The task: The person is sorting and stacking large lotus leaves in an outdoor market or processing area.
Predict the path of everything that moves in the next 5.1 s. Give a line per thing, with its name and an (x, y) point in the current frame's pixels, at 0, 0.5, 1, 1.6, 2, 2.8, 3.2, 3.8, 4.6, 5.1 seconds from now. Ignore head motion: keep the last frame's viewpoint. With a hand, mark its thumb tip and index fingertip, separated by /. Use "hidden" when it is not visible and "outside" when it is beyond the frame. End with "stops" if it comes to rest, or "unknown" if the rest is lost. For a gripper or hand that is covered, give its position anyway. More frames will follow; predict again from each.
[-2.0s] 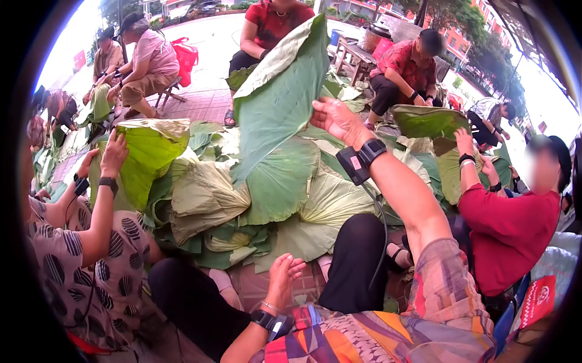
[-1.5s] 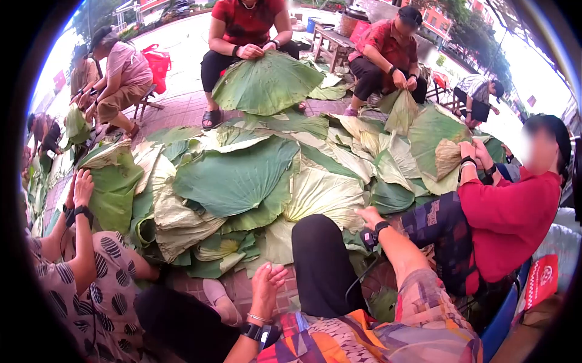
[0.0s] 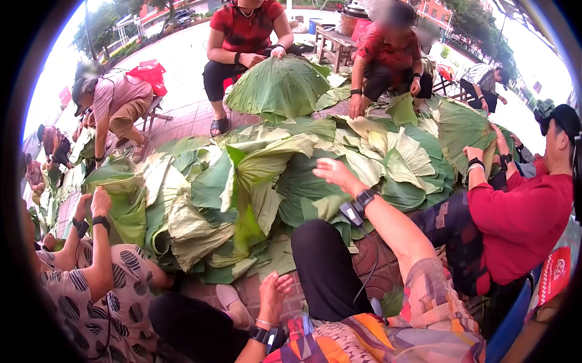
bunch of pale yellow-green lotus leaves: (259, 172) (279, 181) (279, 181) (279, 181) hidden hidden hidden hidden hidden hidden
bunch of green and tan lotus leaves: (309, 192) (309, 192) (343, 165) (310, 119) (244, 148) (254, 178) stops
broad green lotus leaf: hidden hidden hidden hidden hidden (394, 190) (392, 199) (375, 128) (348, 139) (326, 179)
right hand: (316, 172)/(321, 160) (342, 210)/(341, 214) (344, 176)/(347, 173) (336, 39)/(334, 40) (217, 73)/(222, 68) (369, 201)/(377, 206) (365, 207)/(361, 207) (363, 119)/(370, 121) (378, 172)/(379, 176) (345, 236)/(346, 233)

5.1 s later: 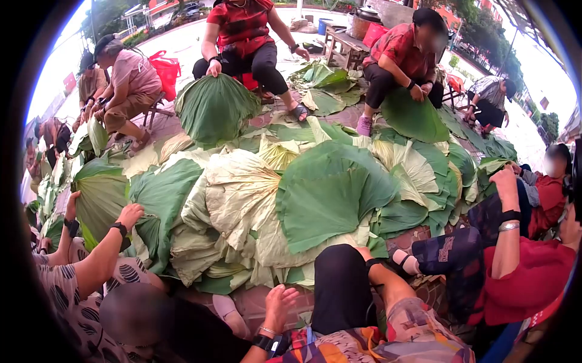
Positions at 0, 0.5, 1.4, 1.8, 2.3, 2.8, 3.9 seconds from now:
bunch of green and tan lotus leaves: (241, 195) (241, 195) (241, 195) (241, 195) (241, 195) (241, 195) (252, 154)
large pale veined lotus leaf: (305, 254) (320, 249) (347, 149) (336, 87) (305, 195) (299, 190) (258, 112)
right hand: (346, 249)/(347, 246) (342, 254)/(341, 247) (366, 106)/(363, 95) (341, 140)/(349, 121) (332, 182)/(337, 168) (240, 249)/(239, 218) (316, 77)/(314, 75)

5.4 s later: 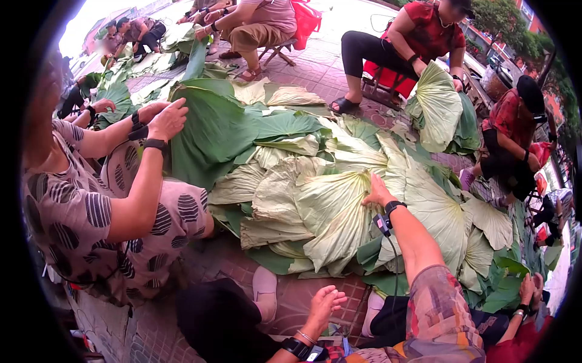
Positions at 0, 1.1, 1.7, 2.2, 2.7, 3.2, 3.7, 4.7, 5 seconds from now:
rounded green lotus leaf with pale underside: (338, 213) (450, 172) (467, 201) (432, 207) stops
large folded green lotus leaf: hidden hidden (392, 221) (378, 218) (438, 207) (406, 301) (382, 308) (326, 227) (284, 225)
small folded green lotus leaf: hidden hidden hidden hidden hidden hidden hidden (439, 216) (448, 226)
left hand: (335, 290)/(335, 286) (354, 302)/(353, 298) (349, 299)/(350, 295) (350, 297)/(351, 293) (353, 299)/(354, 294) (331, 284)/(324, 276) (333, 296)/(335, 283) (265, 177)/(268, 170) (234, 182)/(237, 173)
right hand: (361, 201)/(372, 171) (472, 166)/(471, 162) (442, 198)/(455, 183) (374, 231)/(365, 227) (479, 184)/(477, 178) (439, 258)/(428, 250) (411, 274)/(397, 264) (463, 222)/(459, 217) (471, 219)/(467, 214)

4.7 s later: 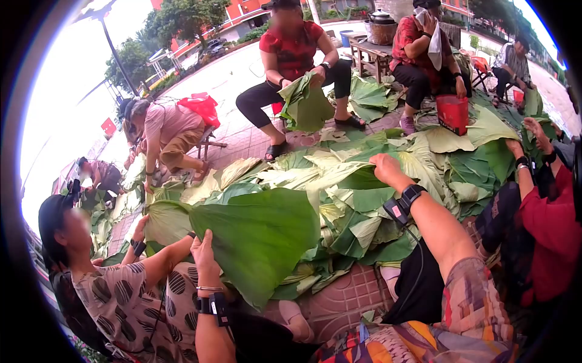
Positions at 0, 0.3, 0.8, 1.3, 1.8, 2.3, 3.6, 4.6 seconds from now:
large folded green lotus leaf: (259, 238) (240, 251) (287, 274) (270, 267) (283, 256) (301, 288) (313, 248) (305, 278)
small folded green lotus leaf: (355, 177) (376, 176) (350, 228) (340, 226) (348, 226) (345, 225) (299, 214) (288, 251)
left hand: (208, 229)/(209, 226) (198, 241)/(199, 237) (254, 238)/(256, 235) (254, 238)/(256, 235) (260, 242)/(260, 237) (294, 255)/(296, 250) (288, 241)/(288, 234) (302, 247)/(302, 242)
right hand: (379, 164)/(374, 164) (389, 156)/(385, 155) (349, 207)/(353, 207) (340, 208)/(344, 210) (339, 212)/(344, 212) (343, 214)/(347, 215) (306, 204)/(305, 208) (293, 223)/(299, 235)

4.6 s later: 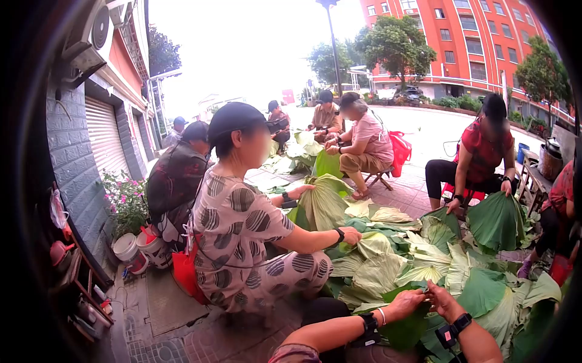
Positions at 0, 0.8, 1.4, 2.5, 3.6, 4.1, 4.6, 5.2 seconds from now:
large folded green lotus leaf: (405, 319) (411, 322) (410, 317) (419, 280) (408, 295) (390, 332) (389, 345) (389, 335)
small folded green lotus leaf: (409, 295) (415, 313) (416, 309) (430, 275) (411, 292) (394, 331) (393, 344) (392, 334)
left hand: (421, 299)/(423, 296) (420, 295)/(421, 290) (423, 291)/(421, 286) (422, 282)/(422, 286) (404, 294)/(409, 295) (387, 349)/(391, 350) (395, 353)/(397, 349) (392, 347)/(392, 343)
right hand: (430, 279)/(423, 291) (429, 292)/(428, 295) (432, 285)/(430, 291) (445, 273)/(447, 267) (412, 321)/(412, 314) (396, 361)/(390, 354) (416, 328)/(416, 323) (428, 279)/(438, 268)

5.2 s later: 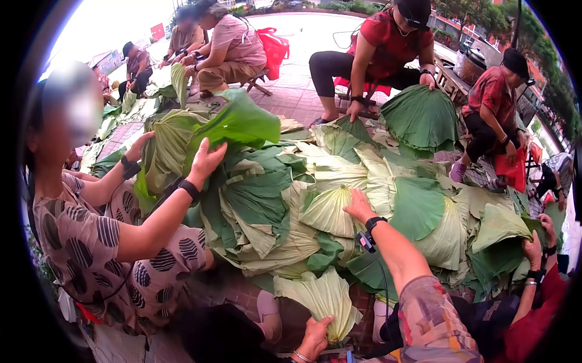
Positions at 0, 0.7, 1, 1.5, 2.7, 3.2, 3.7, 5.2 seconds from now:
large folded green lotus leaf: (320, 299) (321, 307) (318, 308) (317, 304) (299, 310) (292, 313) (297, 312) (307, 307)
pale fan-shaped lotus leaf: (329, 211) (354, 194) (384, 222) (416, 233) (318, 299) (310, 306) (319, 304) (322, 301)
narrow folded green lotus leaf: hidden hidden hidden hidden (367, 243) (367, 243) (367, 243) (383, 217)
left hand: (332, 315)/(330, 307) (336, 319)/(335, 310) (334, 319)/(333, 310) (328, 314)/(325, 305) (329, 314)/(329, 303) (306, 309)/(322, 299) (322, 309)/(334, 305) (340, 321)/(340, 312)
right hand: (344, 207)/(353, 188) (391, 189)/(388, 181) (435, 208)/(433, 201) (451, 216)/(450, 199) (342, 323)/(332, 310) (337, 332)/(329, 322) (338, 337)/(331, 326) (427, 187)/(425, 179)

